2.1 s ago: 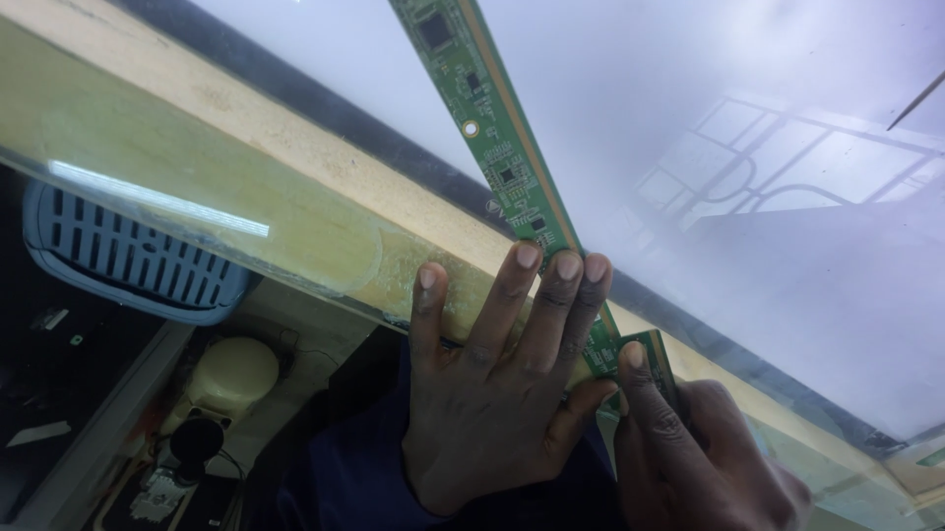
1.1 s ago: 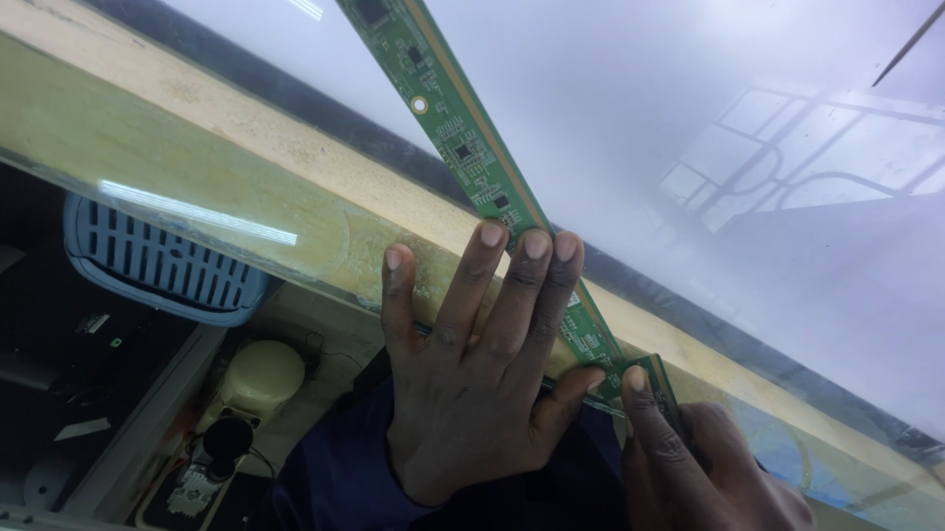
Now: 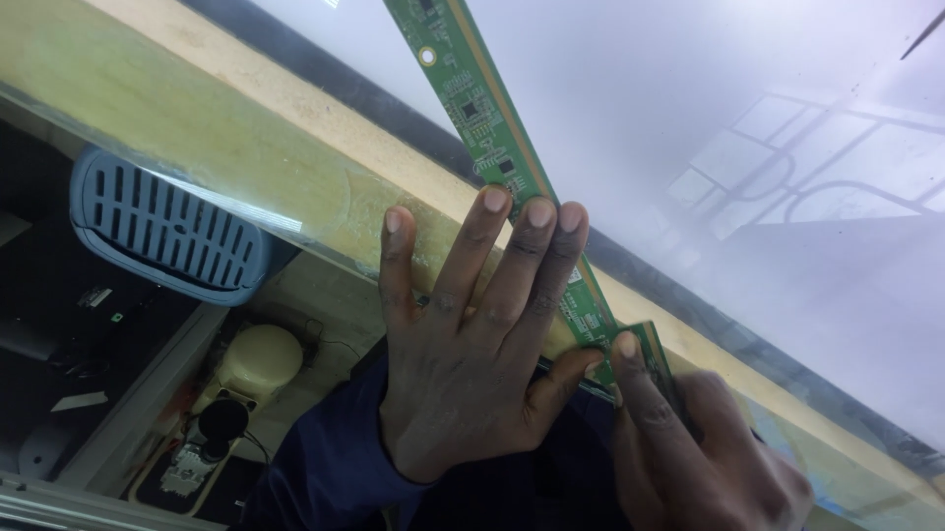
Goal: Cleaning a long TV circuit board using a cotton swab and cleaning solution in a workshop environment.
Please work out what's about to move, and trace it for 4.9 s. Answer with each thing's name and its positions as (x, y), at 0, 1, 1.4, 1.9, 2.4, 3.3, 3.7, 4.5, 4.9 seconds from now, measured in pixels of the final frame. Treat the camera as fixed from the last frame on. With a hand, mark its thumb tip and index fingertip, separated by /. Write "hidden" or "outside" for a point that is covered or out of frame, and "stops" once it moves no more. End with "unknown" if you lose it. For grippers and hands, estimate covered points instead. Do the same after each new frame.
long green TV circuit board: (484, 118) (471, 119) (468, 129) (467, 132) (468, 121) (423, 87) (427, 85) (442, 82) hidden
green circuit strip scraper: (648, 357) (644, 352) (656, 379) (652, 380) (651, 360) (624, 326) (626, 324) (637, 335) outside
left hand: (606, 353)/(575, 221) (604, 352)/(573, 220) (622, 371)/(570, 225) (620, 371)/(574, 224) (623, 361)/(572, 220) (602, 358)/(565, 220) (603, 359)/(565, 219) (611, 354)/(571, 216) (692, 414)/(626, 233)
right hand: (663, 377)/(628, 339) (654, 367)/(618, 340) (677, 403)/(639, 366) (672, 395)/(625, 355) (668, 384)/(623, 348) (644, 352)/(592, 309) (650, 356)/(592, 310) (660, 358)/(605, 313) (896, 454)/outside

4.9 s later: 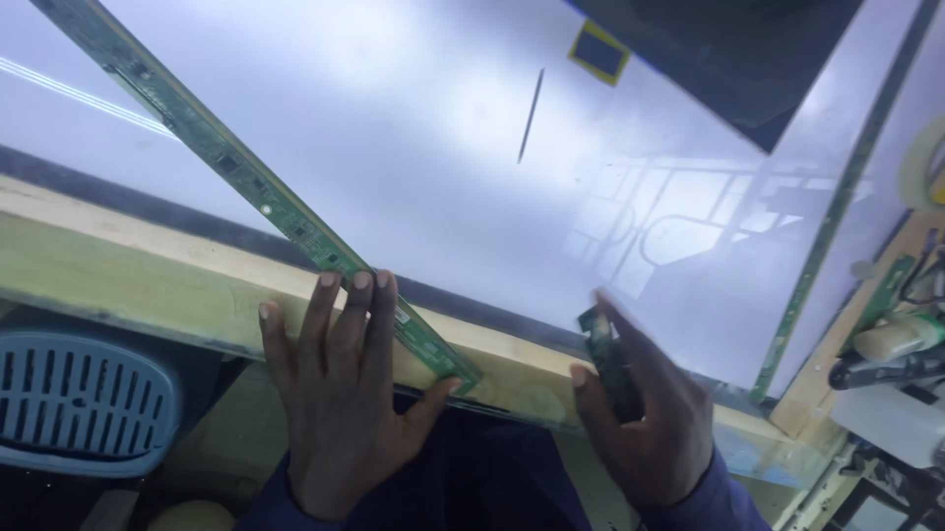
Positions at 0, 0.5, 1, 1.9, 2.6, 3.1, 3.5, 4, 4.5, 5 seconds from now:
long green TV circuit board: (244, 174) (476, 314) (818, 503) (781, 526) (781, 526) (781, 526) (781, 526) outside (256, 294) (251, 259)
green circuit strip scraper: (608, 361) (818, 432) (877, 489) outside outside outside outside outside (526, 451) (490, 410)
cotton swab: hidden hidden hidden outside outside outside outside outside (466, 403) (441, 365)
left hand: (462, 372)/(382, 273) (536, 448)/(470, 346) outside/(718, 492) outside outside outside outside outside/(560, 481) (461, 412)/(373, 318) (441, 395)/(369, 305)
right hand: (577, 364)/(605, 297) (806, 426)/(808, 416) (863, 484)/(863, 488) outside outside outside outside outside (494, 428)/(488, 413) (454, 384)/(454, 378)

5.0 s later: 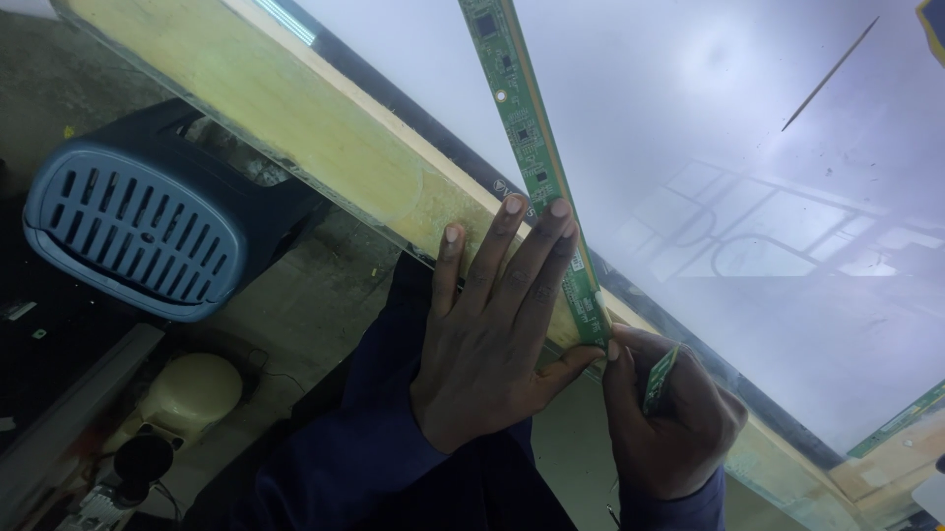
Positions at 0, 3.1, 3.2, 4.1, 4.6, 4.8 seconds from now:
long green TV circuit board: (527, 125) hidden hidden (546, 141) (531, 134) (533, 134)
green circuit strip scraper: (659, 379) outside outside (659, 418) (654, 385) (661, 390)
cotton swab: (605, 316) outside outside (608, 347) (600, 320) (604, 329)
left hand: (612, 348)/(570, 227) (693, 403)/(661, 278) (685, 394)/(654, 270) (614, 353)/(574, 238) stops
right hand: (616, 340)/(620, 333) outside outside (624, 380)/(620, 374) (610, 351)/(614, 340) (614, 350)/(617, 339)

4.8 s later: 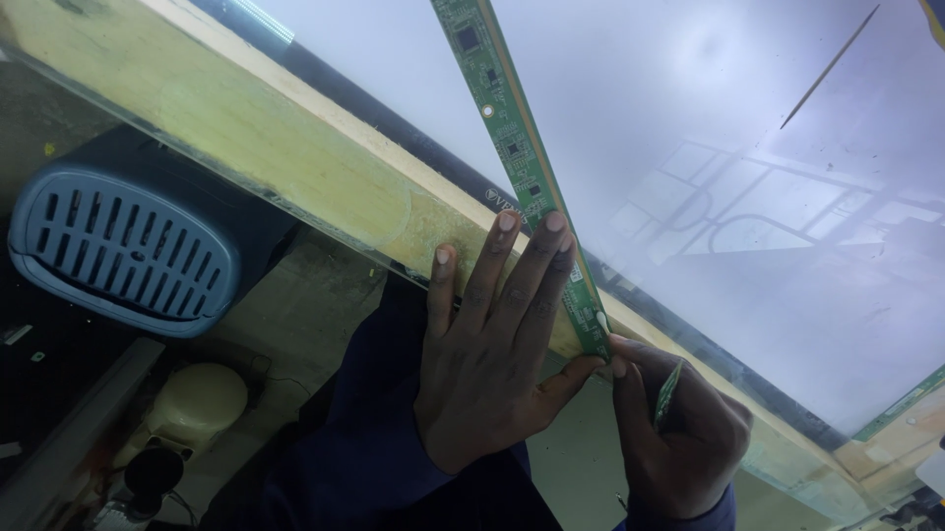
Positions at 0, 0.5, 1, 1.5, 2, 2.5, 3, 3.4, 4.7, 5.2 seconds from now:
green circuit strip scraper: (667, 392) (763, 351) (687, 423) (631, 345) (629, 344) (628, 339) (631, 347) (632, 354) (612, 301) (612, 305)
cotton swab: (605, 327) (706, 272) (749, 264) stops
left hand: (613, 357)/(569, 239) (612, 351)/(569, 239) (612, 350)/(569, 238) (607, 344)/(564, 238) (604, 340)/(566, 239) (602, 337)/(565, 238) (600, 337)/(568, 237) (602, 336)/(568, 235) (588, 317)/(563, 225) (587, 317)/(558, 226)
right hand: (617, 352)/(619, 340) (729, 311)/(716, 306) (689, 444)/(702, 335) (616, 355)/(613, 344) (630, 358)/(610, 338) (628, 354)/(609, 334) (634, 355)/(610, 333) (641, 365)/(612, 338) (602, 320)/(588, 294) (605, 314)/(585, 294)

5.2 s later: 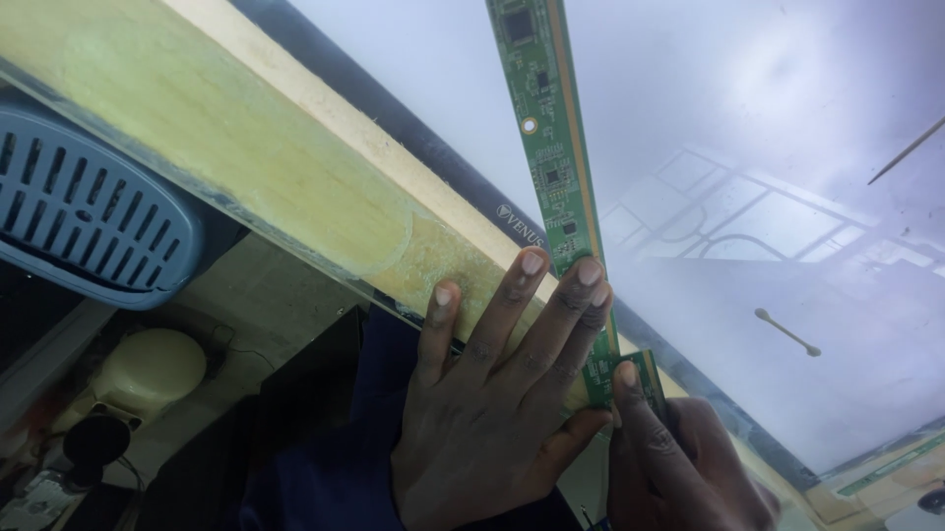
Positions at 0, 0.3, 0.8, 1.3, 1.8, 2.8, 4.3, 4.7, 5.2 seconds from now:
green circuit strip scraper: (647, 381) (645, 383) (644, 370) (644, 372) (650, 379) (658, 380) (659, 389) (665, 443) (621, 402)
left hand: (620, 397)/(603, 286) (619, 394)/(606, 285) (620, 394)/(607, 283) (619, 392)/(606, 284) (631, 403)/(610, 288) (641, 403)/(613, 289) (640, 403)/(613, 288) (633, 414)/(614, 294) (620, 417)/(603, 292)
right hand: (634, 386)/(618, 365) (638, 381)/(619, 360) (638, 383)/(620, 359) (630, 376)/(618, 357) (648, 391)/(631, 361) (650, 396)/(642, 360) (651, 386)/(639, 358) (652, 441)/(666, 404) (625, 410)/(634, 380)

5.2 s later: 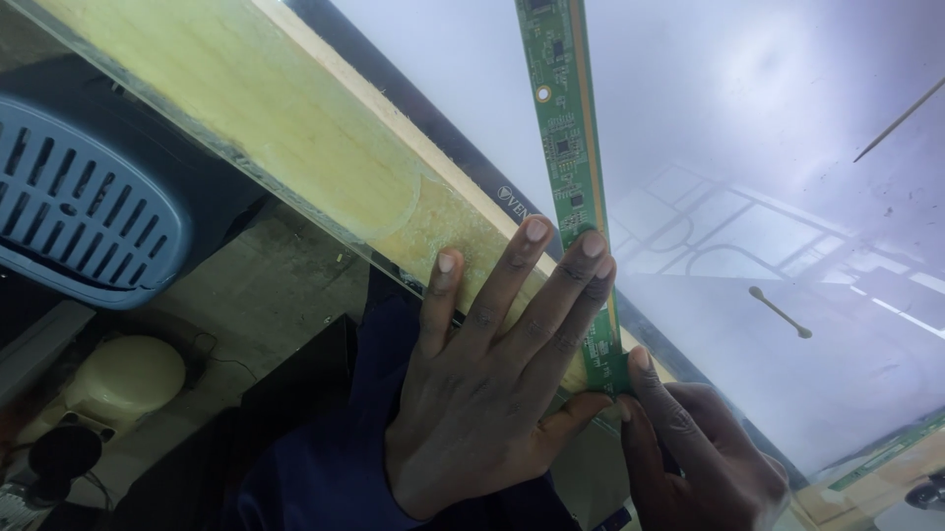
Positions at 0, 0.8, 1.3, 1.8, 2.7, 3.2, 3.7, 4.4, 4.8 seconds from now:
green circuit strip scraper: (625, 378) (644, 355) (649, 352) (648, 349) (652, 355) (649, 346) (655, 354) (664, 389) (668, 403)
left hand: (625, 387)/(607, 260) (615, 369)/(605, 253) (618, 363)/(609, 251) (619, 362)/(612, 253) (621, 362)/(611, 255) (625, 361)/(612, 255) (637, 373)/(617, 259) (648, 385)/(622, 265) (647, 395)/(615, 266)
right hand: (628, 386)/(637, 354) (630, 361)/(621, 332) (636, 355)/(624, 323) (627, 356)/(624, 323) (638, 361)/(625, 324) (631, 354)/(623, 320) (644, 361)/(630, 333) (663, 400)/(641, 360) (652, 399)/(642, 375)

